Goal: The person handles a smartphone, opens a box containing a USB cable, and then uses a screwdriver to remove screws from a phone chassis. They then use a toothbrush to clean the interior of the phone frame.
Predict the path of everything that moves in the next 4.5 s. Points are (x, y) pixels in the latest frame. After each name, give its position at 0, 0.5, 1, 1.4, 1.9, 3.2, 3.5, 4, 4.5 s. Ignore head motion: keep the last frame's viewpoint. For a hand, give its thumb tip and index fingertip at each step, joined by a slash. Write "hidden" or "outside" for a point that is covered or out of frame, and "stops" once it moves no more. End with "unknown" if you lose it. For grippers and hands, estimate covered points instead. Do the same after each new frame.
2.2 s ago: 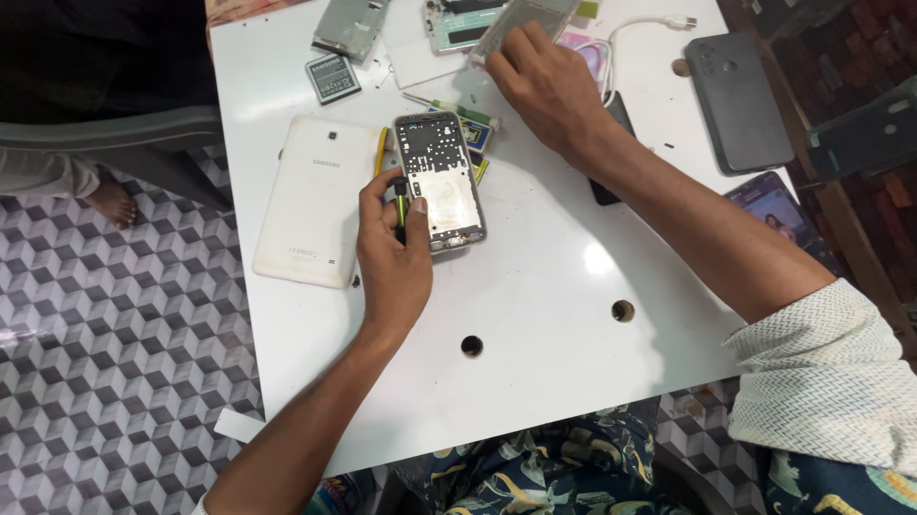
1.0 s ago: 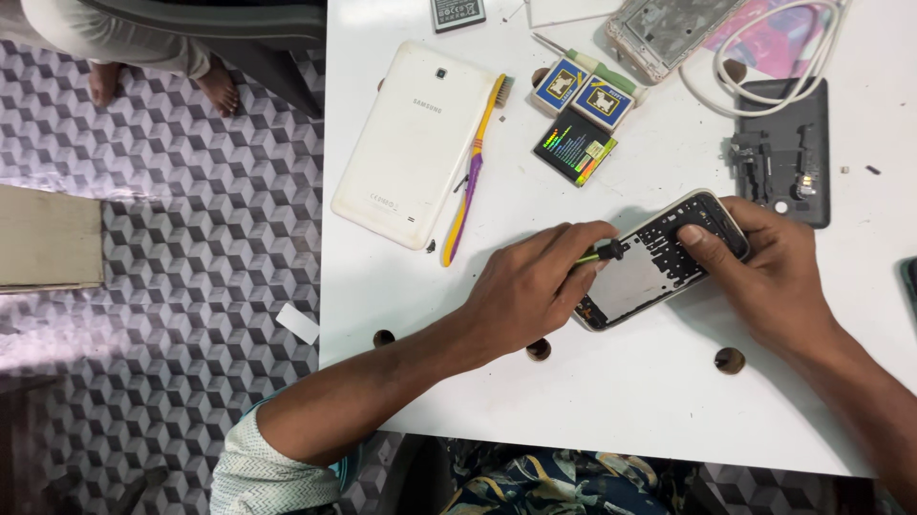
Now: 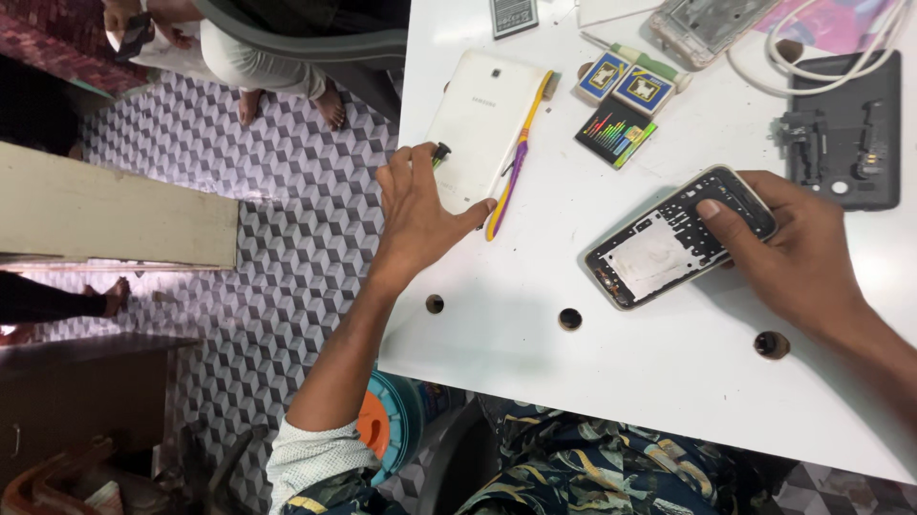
opened black phone chassis: (681, 236) (685, 236) (678, 233) (681, 230) (678, 236) (685, 243) (703, 236) (693, 234) (679, 236)
green and black screwdriver: (436, 157) (412, 158) (402, 218) (402, 213) (424, 131) (545, 212) (568, 199) (562, 202) (564, 188)
white Samsung tablet back cover: (479, 129) (459, 100) (383, 97) (388, 93) (453, 91) (468, 101) stops
left hand: (491, 211)/(432, 148) (451, 172)/(425, 147) (324, 150)/(382, 124) (346, 147)/(385, 126) (475, 155)/(417, 120) (502, 228)/(524, 213) (520, 210)/(531, 192) (545, 214)/(552, 194) (555, 211)/(531, 154)
right hand: (705, 210)/(702, 200) (705, 210)/(699, 200) (704, 208)/(704, 193) (708, 206)/(708, 192) (696, 209)/(691, 192) (685, 243)/(715, 189) (700, 239)/(728, 183) (712, 239)/(731, 198) (717, 240)/(732, 198)

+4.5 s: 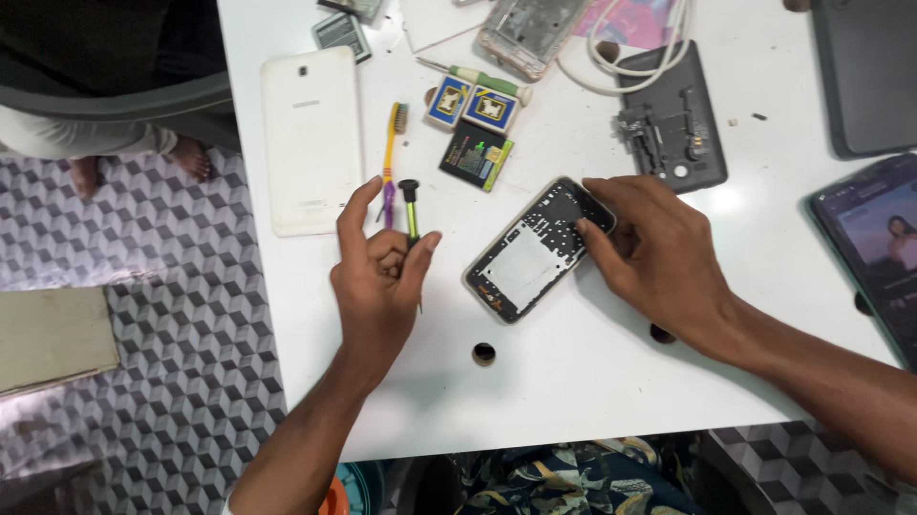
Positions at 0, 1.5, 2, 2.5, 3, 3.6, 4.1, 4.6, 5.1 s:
green and black screwdriver: (413, 232) (391, 213) stops
yellow and purple toothbrush: (388, 183) (385, 187) (378, 186) (391, 180) (488, 272) (492, 257) (442, 230) (493, 261) (474, 264)
black phone speaker module: (640, 140) (658, 135) (651, 122) (547, 208) (555, 200) (551, 218) (547, 216) (546, 219) hidden
left hand: (429, 239)/(386, 189) (389, 227)/(368, 187) (386, 211)/(377, 207) (383, 209)/(373, 185) (473, 295)/(482, 249) (466, 296)/(482, 242) (450, 283)/(460, 239) (458, 300)/(479, 258) (444, 295)/(454, 256)
right hand: (584, 230)/(587, 187) (658, 154)/(669, 130) (660, 149)/(652, 139) (575, 232)/(553, 185) (586, 227)/(570, 175) (584, 239)/(571, 186) (581, 243)/(574, 178) (581, 243)/(580, 171) (596, 222)/(617, 151)

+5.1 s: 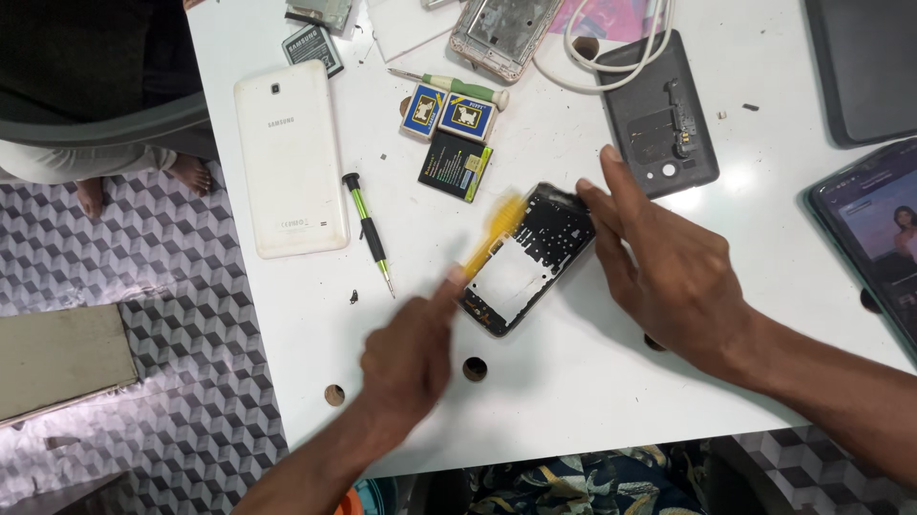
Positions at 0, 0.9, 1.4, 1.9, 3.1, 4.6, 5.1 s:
yellow and purple toothbrush: (470, 272) (433, 251) (474, 275) (482, 265) (472, 283) (444, 247) (474, 281)
black phone speaker module: hidden hidden (550, 200) (540, 210) (553, 207) (555, 214) (505, 313)
left hand: (439, 306)/(446, 269) (436, 305)/(443, 273) (456, 317)/(463, 265) (466, 330)/(481, 266) (449, 319)/(457, 267) (431, 298)/(429, 239) (490, 328)/(466, 271)
right hand: (594, 224)/(610, 153) (607, 234)/(601, 212) (583, 228)/(576, 176) (580, 240)/(558, 204) (589, 230)/(562, 190) (591, 231)/(563, 181) (551, 321)/(514, 298)

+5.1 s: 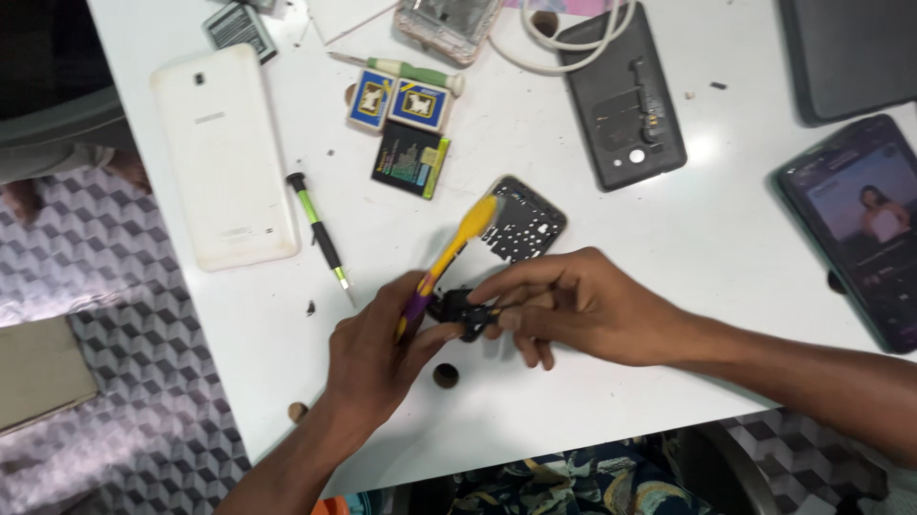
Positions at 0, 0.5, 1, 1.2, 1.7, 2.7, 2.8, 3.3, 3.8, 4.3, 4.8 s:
yellow and purple toothbrush: (431, 279) (437, 306) (433, 286) (444, 290) (438, 276) (463, 298) (447, 291) (450, 295) (463, 299) (466, 302) (441, 297)
black phone speaker module: (466, 312) (477, 316) (511, 248) (508, 246) (512, 231) (497, 221) (495, 219) (492, 219) (493, 221) (495, 223) (502, 217)
left hand: (453, 327)/(421, 269) (453, 331)/(433, 304) (426, 316)/(426, 269) (436, 320)/(435, 264) (435, 318)/(428, 259) (440, 321)/(436, 274) (441, 320)/(437, 277) (444, 320)/(436, 270) (443, 321)/(435, 271) (442, 320)/(435, 279) (429, 325)/(420, 271)
right hand: (514, 319)/(474, 296) (509, 336)/(477, 284) (535, 261)/(514, 227) (539, 250)/(519, 219) (547, 234)/(515, 219) (538, 249)/(514, 213) stops

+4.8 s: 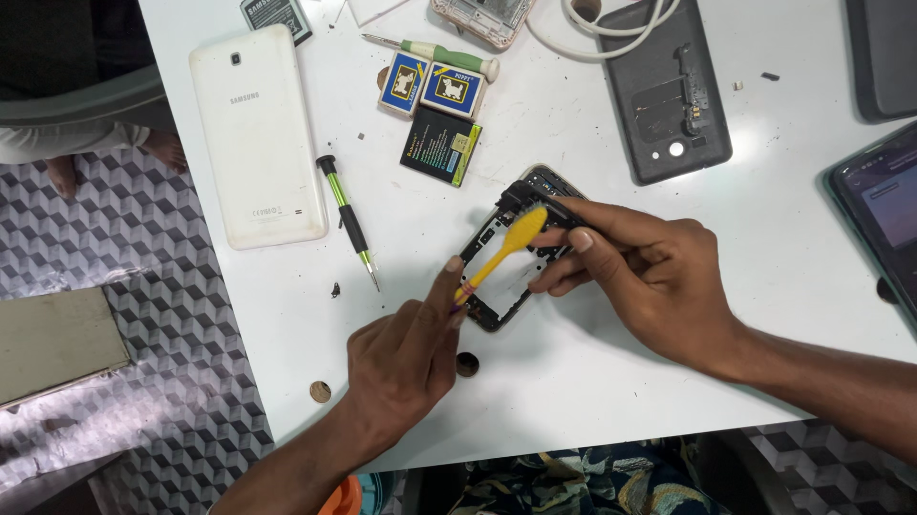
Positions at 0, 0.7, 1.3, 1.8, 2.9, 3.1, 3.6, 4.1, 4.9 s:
yellow and purple toothbrush: (470, 286) (467, 279) (473, 281) (489, 288) (485, 285) (493, 294) (489, 290) (463, 270) (438, 256)
black phone speaker module: (537, 207) (535, 207) (543, 200) (545, 201) (524, 207) (525, 211) (530, 206) (541, 215) (600, 141)
left hand: (456, 313)/(451, 258) (458, 309)/(454, 262) (461, 306)/(454, 255) (458, 305)/(456, 263) (468, 313)/(465, 263) (467, 311)/(466, 264) (449, 303)/(450, 261) (463, 307)/(452, 254) (429, 291)/(412, 238)
right hand: (578, 239)/(552, 201) (581, 242)/(552, 202) (597, 227)/(558, 195) (600, 224)/(559, 194) (592, 238)/(548, 196) (594, 239)/(549, 194) (593, 232)/(549, 193) (590, 239)/(556, 201) (665, 151)/(626, 123)

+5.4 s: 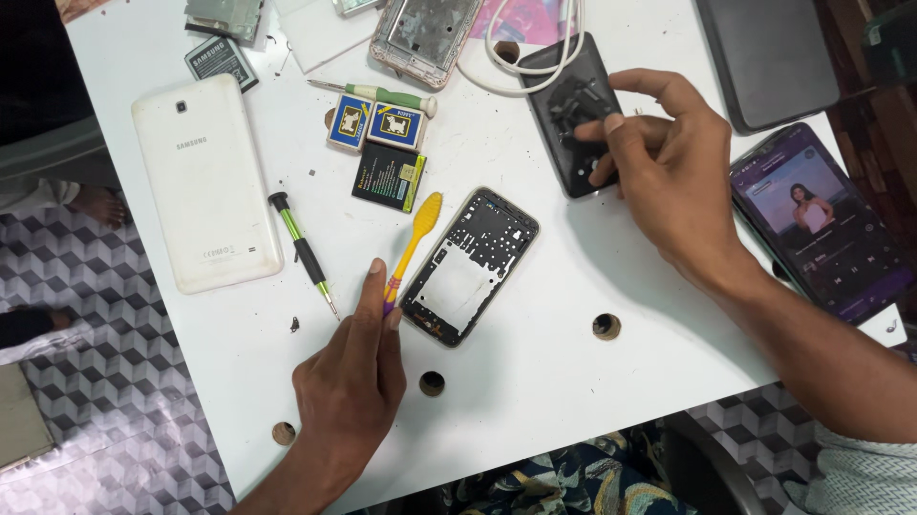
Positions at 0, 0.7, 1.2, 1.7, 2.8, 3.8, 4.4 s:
yellow and purple toothbrush: (396, 279) (399, 282) (397, 281) (416, 284) (426, 287) (442, 301) (443, 307)
black phone speaker module: (577, 107) (548, 140) stops
narrow black phone component strip: (592, 113) (592, 113) (605, 112) (509, 197) (484, 241) (487, 276) (511, 215)
left hand: (391, 315)/(371, 261) (396, 319)/(377, 264) (395, 318)/(374, 264) (407, 324)/(395, 263) (413, 325)/(405, 262) (424, 338)/(425, 278) (425, 342)/(426, 285)
right hand: (612, 121)/(613, 82) (603, 147)/(629, 104) (623, 122)/(630, 106) (549, 210)/(535, 193) (515, 250)/(501, 221) (525, 258)/(501, 215) (538, 217)/(519, 186)

